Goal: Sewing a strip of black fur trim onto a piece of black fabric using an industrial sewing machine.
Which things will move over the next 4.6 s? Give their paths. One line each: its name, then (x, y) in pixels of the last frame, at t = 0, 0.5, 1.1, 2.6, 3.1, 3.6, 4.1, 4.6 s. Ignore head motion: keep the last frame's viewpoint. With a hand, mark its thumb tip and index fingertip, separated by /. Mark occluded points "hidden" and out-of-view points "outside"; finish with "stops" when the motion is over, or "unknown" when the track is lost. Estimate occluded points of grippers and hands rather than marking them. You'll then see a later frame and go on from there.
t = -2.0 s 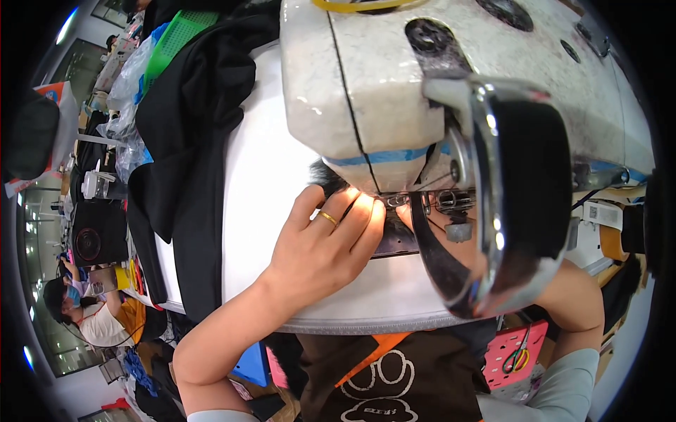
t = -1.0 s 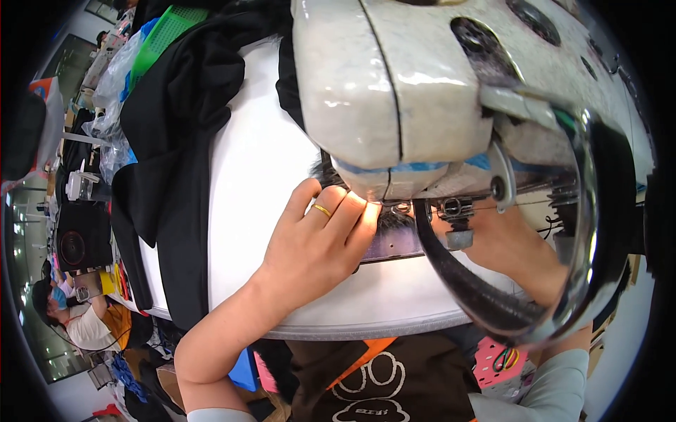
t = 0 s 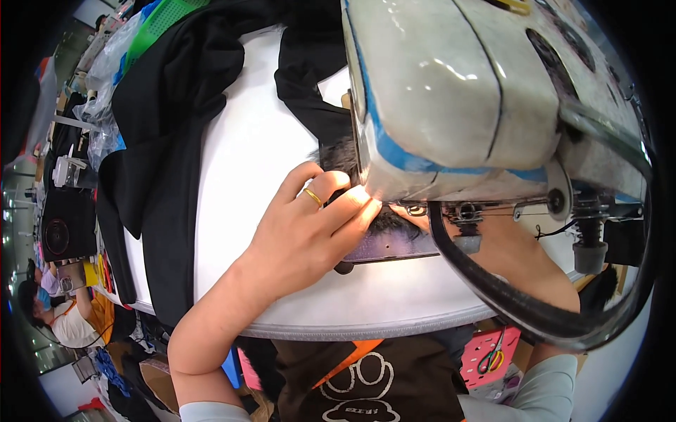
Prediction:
black fabric piece: (303, 93) (304, 85) (302, 85) (300, 84) (308, 79) (310, 77) (307, 76) (303, 80)
black fur trim: (370, 200) (375, 196) (374, 191) (379, 210) (387, 207) (388, 233) (384, 229) (385, 224)
left hand: (346, 234)/(367, 210) (347, 232)/(369, 202) (349, 232)/(368, 201) (351, 228)/(358, 217) (353, 221)/(366, 210) (349, 227)/(364, 215) (338, 226)/(354, 212) (346, 221)/(357, 207)
right hand: (458, 235)/(453, 195) (460, 227)/(462, 191) (452, 227)/(445, 205) (423, 224)/(424, 211) (417, 230)/(416, 214) (421, 239)/(418, 226) (425, 236)/(407, 219) (447, 232)/(439, 219)

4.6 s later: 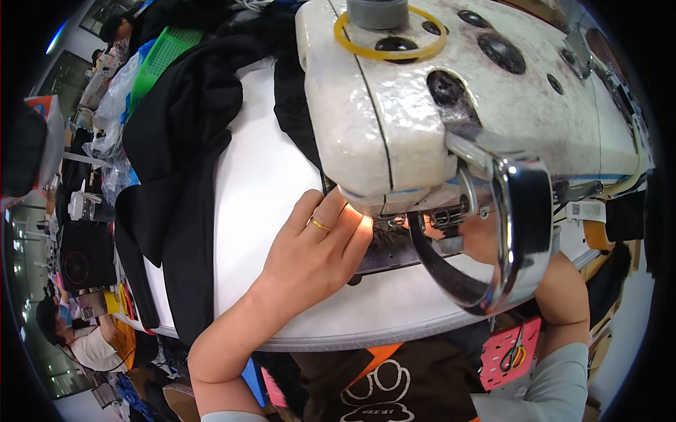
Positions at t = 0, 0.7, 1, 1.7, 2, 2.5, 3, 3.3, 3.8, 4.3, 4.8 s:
black fabric piece: (294, 114) (292, 118) (292, 120) (290, 119) (287, 134) (289, 136) (284, 125) (280, 120) (297, 125) (295, 120) (295, 117)
black fur trim: (382, 234) (383, 227) (384, 222) (387, 217) (398, 239) (386, 251) (380, 239) (380, 232) (385, 236) (374, 217) (381, 221)
left hand: (346, 236)/(354, 222) (350, 233)/(355, 226) (352, 231)/(355, 222) (352, 233)/(358, 219) (371, 249)/(378, 236) (337, 258)/(342, 248) (342, 239)/(342, 233) (345, 235)/(348, 227) (351, 241)/(358, 223) (350, 242)/(355, 227) (351, 240)/(355, 230)
right hand: (443, 234)/(434, 223) (432, 233)/(417, 201) (434, 225)/(419, 194) (447, 223)/(437, 192) (406, 229)/(407, 220) (423, 247)/(418, 237) (433, 246)/(439, 242) (439, 231)/(437, 221) (456, 225)/(442, 213) (443, 236)/(436, 217) (435, 228)/(431, 200)

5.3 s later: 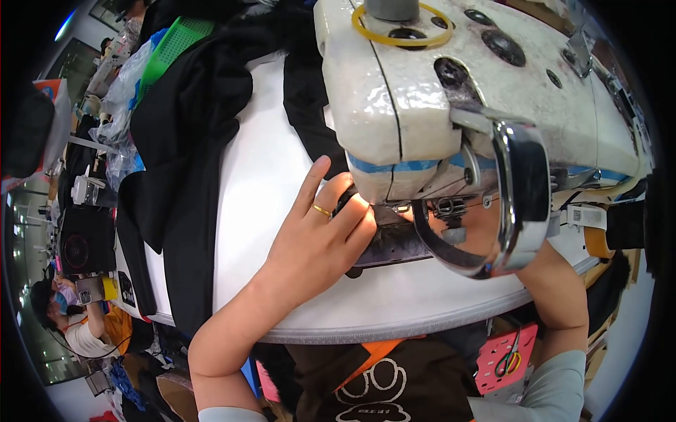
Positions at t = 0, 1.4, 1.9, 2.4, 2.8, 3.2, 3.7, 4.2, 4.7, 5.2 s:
black fabric piece: (305, 111) (303, 107) (301, 105) (309, 108) (305, 103) (301, 110) (315, 115) (282, 29) (311, 113) (310, 112)
black fur trim: (387, 227) (389, 228) (386, 221) (382, 213) (385, 214) (393, 225) (394, 248) (391, 238) (389, 229) (385, 232)
left hand: (353, 233)/(358, 224) (355, 236)/(360, 225) (359, 228)/(358, 224) (355, 233)/(363, 223) (351, 224)/(361, 219) (354, 228)/(360, 220) (366, 259)/(372, 248) (344, 196)/(361, 192) (350, 236)/(358, 228) (347, 224)/(357, 211)
right hand: (441, 224)/(429, 211) (439, 230)/(420, 213) (454, 219)/(431, 210) (449, 222)/(432, 210) (450, 211)/(440, 200) (445, 217)/(440, 209) (424, 246)/(419, 229) (436, 228)/(439, 223) (433, 230)/(420, 205) (417, 228)/(405, 215)

